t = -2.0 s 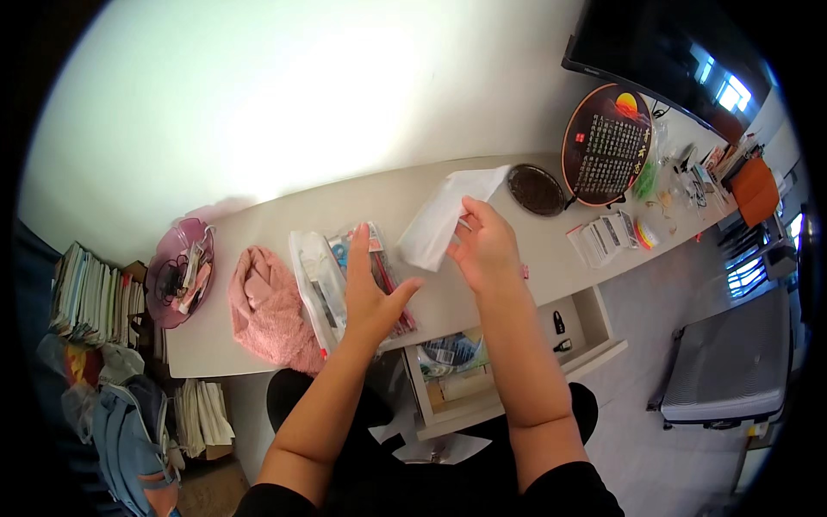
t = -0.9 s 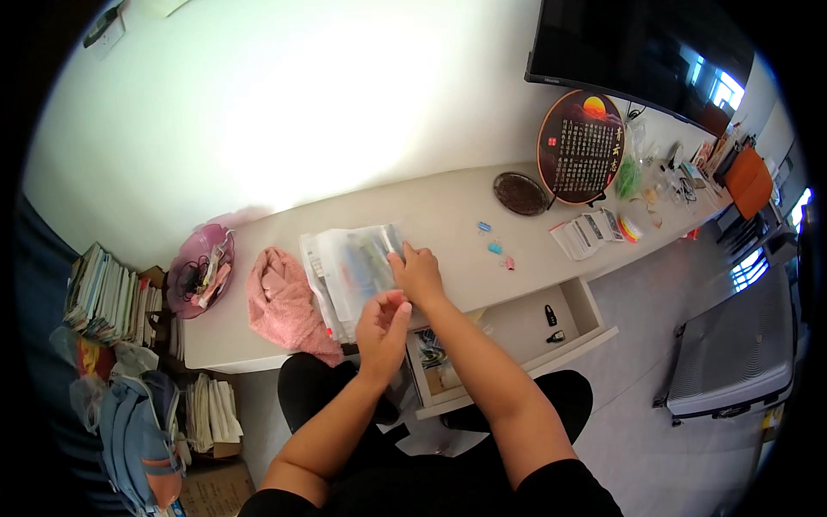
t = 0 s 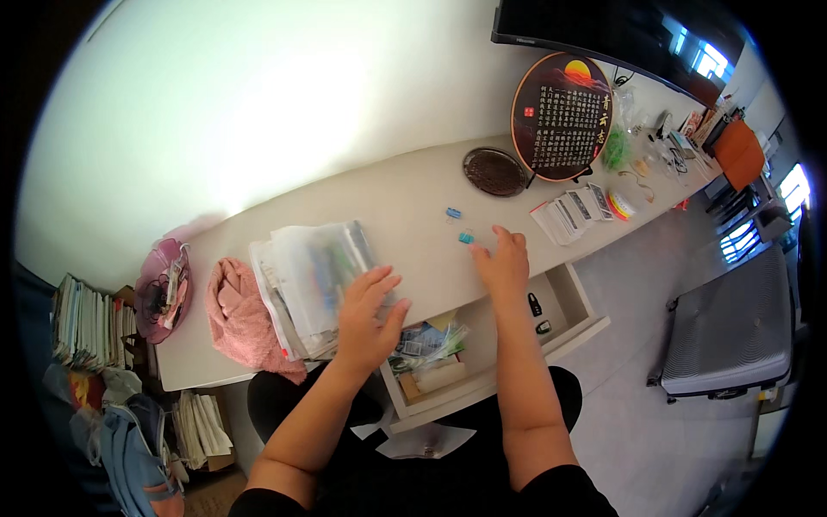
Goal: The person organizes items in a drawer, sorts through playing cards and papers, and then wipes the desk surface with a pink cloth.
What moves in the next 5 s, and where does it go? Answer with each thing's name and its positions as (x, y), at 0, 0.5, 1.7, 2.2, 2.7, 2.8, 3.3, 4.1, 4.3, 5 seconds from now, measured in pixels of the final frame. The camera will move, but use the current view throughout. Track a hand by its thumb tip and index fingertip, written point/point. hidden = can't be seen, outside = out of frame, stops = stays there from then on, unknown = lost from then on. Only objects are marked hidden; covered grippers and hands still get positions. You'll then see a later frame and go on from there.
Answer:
blue binder clip: (454, 213) (454, 213) (454, 241) (489, 223) (584, 214) (600, 211) (452, 229) hidden hidden hidden
teal binder clip: (465, 238) (463, 237) (447, 249) (487, 227) (581, 214) (598, 210) (448, 228) hidden hidden hidden
pink binder clip: hidden hidden (451, 257) (487, 231) (578, 219) (594, 215) (456, 235) hidden hidden hidden
round clear plastic tub with orange label: (623, 203) (623, 203) (623, 203) (623, 203) (624, 201) (626, 198) (522, 226) (447, 253) stops
round translucent lid: (627, 196) (627, 196) (627, 196) (627, 196) (588, 206) (578, 208) (517, 224) (448, 244) (452, 240) (478, 228)
left hand: (403, 302)/(397, 277) (446, 235)/(438, 219) (420, 232)/(446, 233) (483, 215)/(482, 209) (574, 204)/(579, 207) (589, 199)/(595, 203) (444, 211)/(449, 213) (418, 246)/(430, 263) (410, 245)/(421, 256) (397, 206)/(425, 211)
right hand: (483, 244)/(497, 231) (474, 230)/(475, 227) (463, 237)/(463, 231) (573, 219)/(588, 211) (612, 191)/(649, 192) (615, 190)/(652, 189) (506, 247)/(551, 190) (433, 262)/(475, 207) (439, 256)/(484, 203) (455, 246)/(503, 211)

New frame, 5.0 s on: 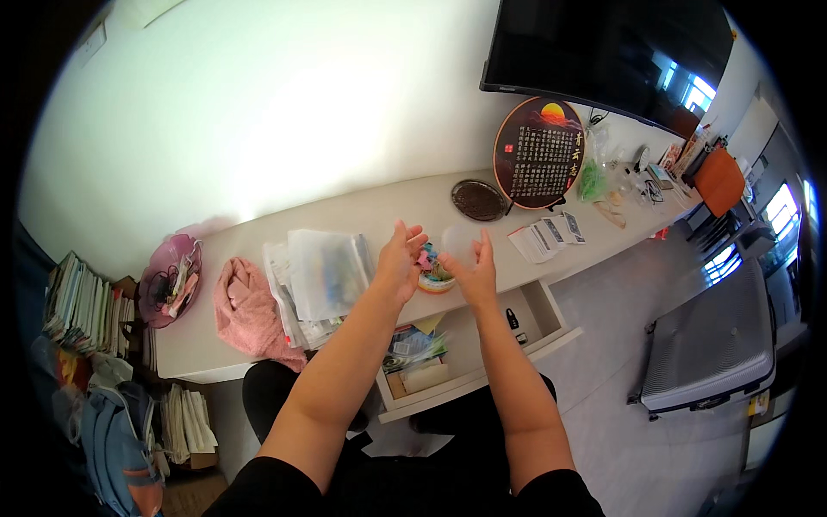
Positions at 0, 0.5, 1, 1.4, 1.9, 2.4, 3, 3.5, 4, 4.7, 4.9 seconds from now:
frosted zip pouch of pens: (328, 274) (328, 274) (328, 274) (328, 274) (328, 274) (328, 274) (328, 274) (337, 268) (399, 275) (478, 350) (478, 327)
round clear plastic tub with orange label: (435, 271) (435, 271) (429, 270) (416, 298) (392, 315) (392, 282) (422, 249) stops
round translucent lid: (463, 246) (434, 257) (429, 266) (416, 295) (391, 313) (392, 275) (423, 243) (424, 235) stops
left hand: (396, 222)/(419, 229) (381, 252)/(401, 257) (423, 263)/(417, 255) (404, 294)/(402, 277) (372, 303)/(385, 299) (374, 265)/(393, 270) (411, 245)/(409, 249) (323, 280)/(317, 265) (352, 307)/(350, 298) (455, 330)/(463, 335) (449, 321)/(458, 325)
right hand: (443, 258)/(485, 232) (421, 280)/(454, 227) (420, 292)/(449, 233) (424, 290)/(432, 266) (386, 345)/(406, 278) (385, 376)/(392, 342) (432, 252)/(448, 232) (361, 306)/(349, 269) (430, 278)/(421, 269) (490, 344)/(488, 331) (490, 325)/(490, 318)

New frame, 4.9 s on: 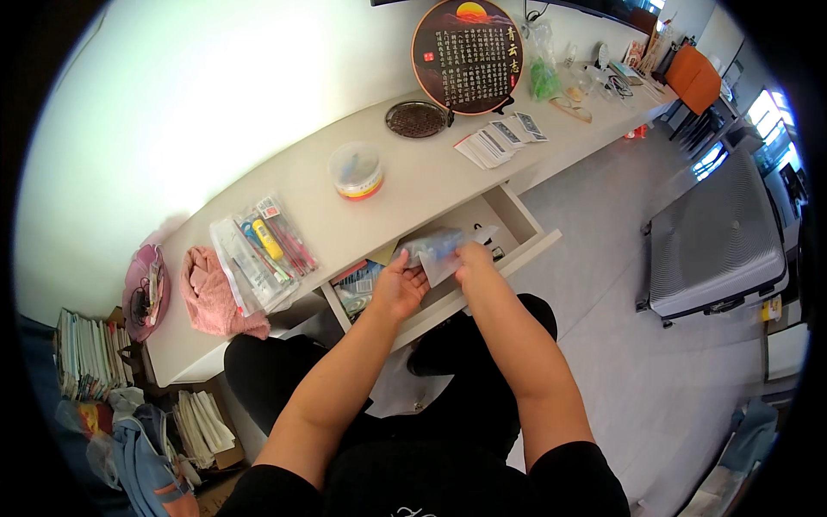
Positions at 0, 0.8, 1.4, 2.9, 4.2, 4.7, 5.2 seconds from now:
frosted zip pouch of pens: (442, 251) (438, 240) (424, 242) (424, 242) hidden hidden hidden
clear zip pouches of stationery: (262, 253) (262, 253) (262, 253) (298, 270) (455, 240) (441, 241) (443, 248)
yellow paper note: (382, 256) (382, 256) (401, 284) hidden (385, 307) stops
left hand: (405, 249)/(419, 252) (396, 278)/(395, 275) (342, 279)/(339, 273) (327, 292)/(329, 279) (428, 270)/(419, 261) (425, 276)/(405, 268) (379, 279)/(371, 265)
right hand: (458, 246)/(458, 239) (445, 239)/(470, 237) (416, 279)/(414, 274) (354, 258)/(354, 257) (487, 216)/(488, 208) (470, 218)/(480, 203) (468, 233)/(482, 212)

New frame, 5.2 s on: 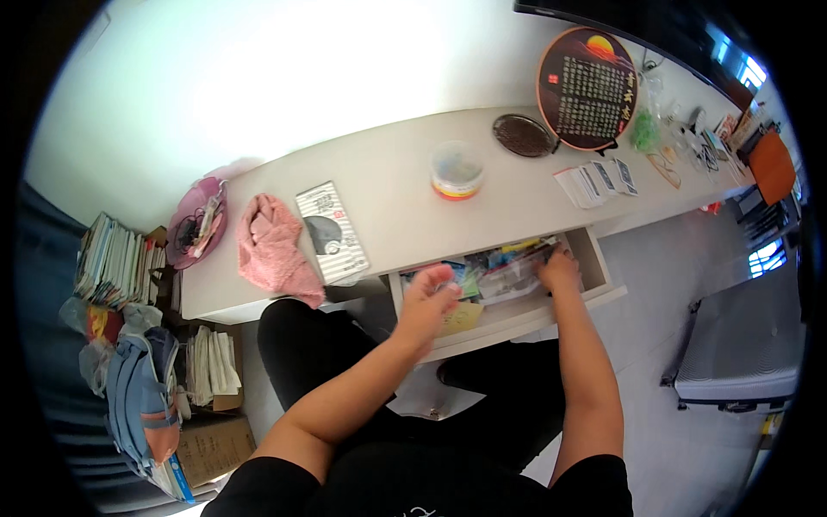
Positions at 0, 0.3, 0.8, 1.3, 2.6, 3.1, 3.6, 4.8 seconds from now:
clear zip pouches of stationery: (514, 270) (516, 264) (516, 264) (516, 264) (512, 265) (507, 272) (508, 270) (528, 255)
round clear plastic tub with orange label: (456, 172) (456, 172) (456, 172) (456, 172) (456, 172) (456, 172) (453, 169) (529, 274)
round translucent lid: (456, 164) (456, 164) (456, 164) (456, 164) (456, 164) (456, 164) (454, 163) (532, 271)
flat striped package: (332, 233) (328, 234) (420, 241) (550, 279) (498, 306) (499, 310) (480, 317) hidden
left hand: (451, 286)/(444, 268) (335, 252)/(301, 229) (396, 271)/(396, 257) (518, 287)/(517, 287) (485, 320)/(484, 299) (489, 323)/(488, 301) (462, 190)/(426, 141) (531, 307)/(514, 227)
right hand: (539, 262)/(558, 246) (444, 269)/(451, 265) (435, 234)/(439, 226) (583, 265)/(581, 260) (548, 251)/(558, 241) (534, 244)/(537, 237) (542, 251)/(553, 254) (549, 256)/(541, 249)

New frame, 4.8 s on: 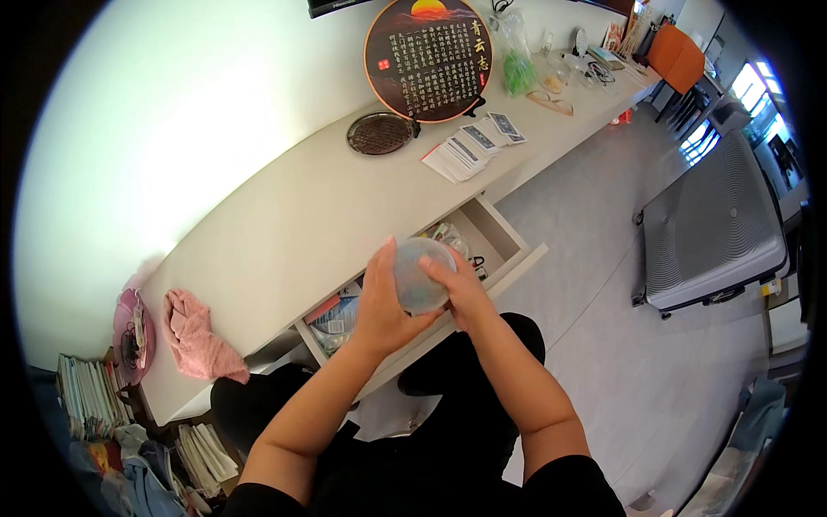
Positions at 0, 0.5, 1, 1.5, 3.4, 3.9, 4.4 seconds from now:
round clear plastic tub with orange label: (421, 275) (406, 313) (479, 213) (478, 231) (442, 284) (435, 286) (431, 276)
round translucent lid: (421, 273) (406, 312) (480, 208) (480, 226) (443, 283) (435, 283) (431, 275)
left hand: (434, 308)/(381, 238) (372, 298)/(393, 306) (431, 258)/(444, 267) (454, 252)/(454, 259) (428, 324)/(421, 321) (411, 292)/(406, 290) (414, 293)/(408, 292)
right hand: (435, 250)/(430, 243) (410, 297)/(403, 286) (493, 188)/(492, 200) (496, 206)/(484, 214) (448, 278)/(458, 269) (442, 289)/(453, 281) (423, 285)/(435, 258)

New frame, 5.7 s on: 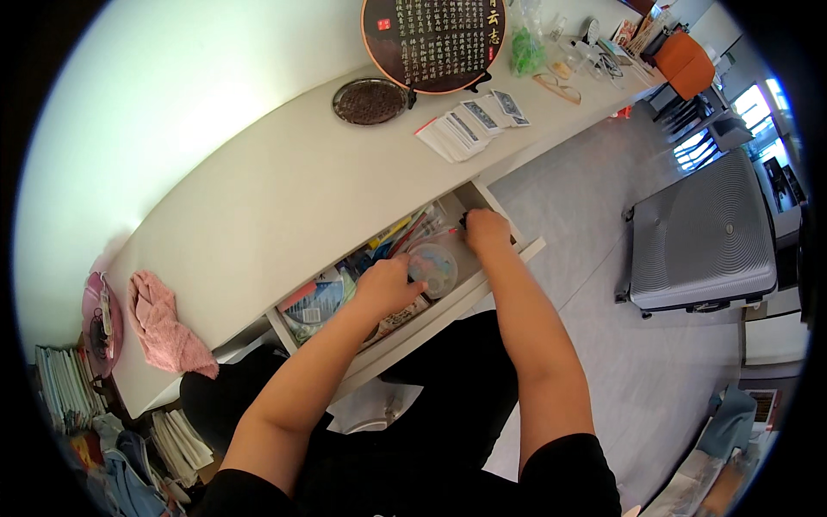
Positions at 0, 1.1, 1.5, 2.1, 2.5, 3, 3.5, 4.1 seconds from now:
round clear plastic tub with orange label: (432, 270) (459, 237) (461, 237) (466, 232) (466, 232) (466, 232) (466, 232) hidden
round translucent lid: (432, 269) (459, 235) (461, 234) (468, 230) (468, 230) (468, 230) (468, 230) hidden
flat striped package: (395, 319) hidden hidden (386, 301) stops
deck of playing cards: (470, 127) (470, 127) (470, 127) (470, 127) (470, 127) (464, 135) (438, 146) (388, 169)
left hand: (424, 287)/(404, 261) (423, 258)/(422, 239) (410, 265)/(409, 255) (376, 297)/(372, 288) (407, 254)/(404, 240) (405, 160)/(417, 166) (388, 147)/(408, 160) (314, 186)/(334, 187)
right hand: (473, 230)/(473, 227) (451, 263)/(461, 241) (453, 258)/(461, 239) (413, 286)/(416, 276) (413, 229)/(421, 231) (494, 113)/(510, 105) (454, 136)/(457, 121) (405, 159)/(416, 145)

